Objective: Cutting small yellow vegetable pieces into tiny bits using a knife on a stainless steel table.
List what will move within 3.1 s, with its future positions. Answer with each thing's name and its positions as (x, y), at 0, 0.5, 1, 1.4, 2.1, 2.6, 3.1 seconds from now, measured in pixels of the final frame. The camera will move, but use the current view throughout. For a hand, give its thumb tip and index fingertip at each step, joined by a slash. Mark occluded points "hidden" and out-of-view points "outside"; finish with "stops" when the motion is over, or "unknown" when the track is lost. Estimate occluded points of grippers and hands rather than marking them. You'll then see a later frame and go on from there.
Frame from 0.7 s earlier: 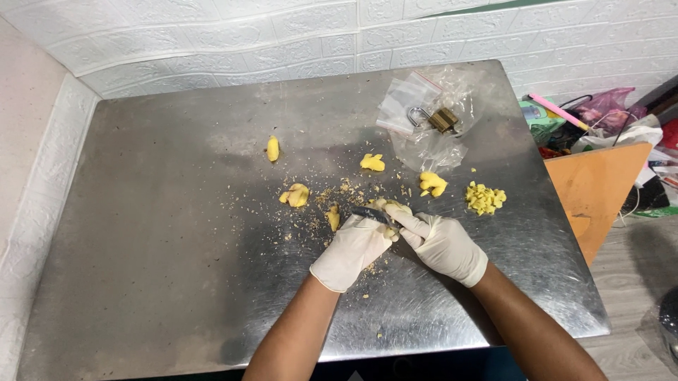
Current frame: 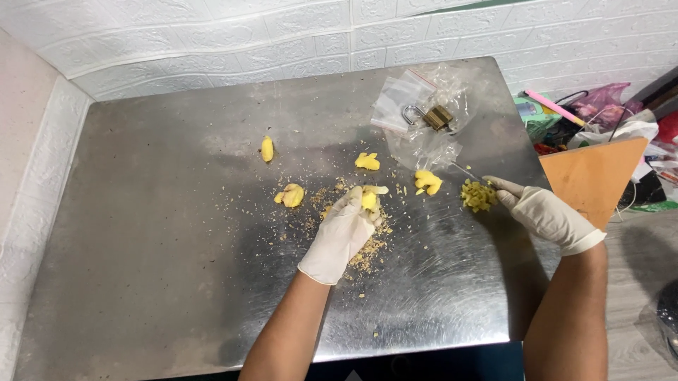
small knife: (472, 176) (472, 180) (421, 200) (378, 216) (381, 216) (394, 201) (386, 215)
peeled yellow ginger piece: (369, 200) (369, 201) (382, 203) (387, 209) (387, 211) (385, 206) (388, 205)
left hand: (359, 193)/(375, 192) (359, 194)/(375, 192) (375, 193)/(386, 190) (398, 213)/(395, 196) (396, 215)/(387, 209) (388, 203)/(390, 190) (389, 216)/(385, 196)
right hand: (498, 195)/(484, 182) (497, 201)/(486, 177) (439, 204)/(426, 165) (404, 234)/(393, 199) (406, 231)/(394, 205) (406, 220)/(394, 182) (403, 228)/(391, 190)

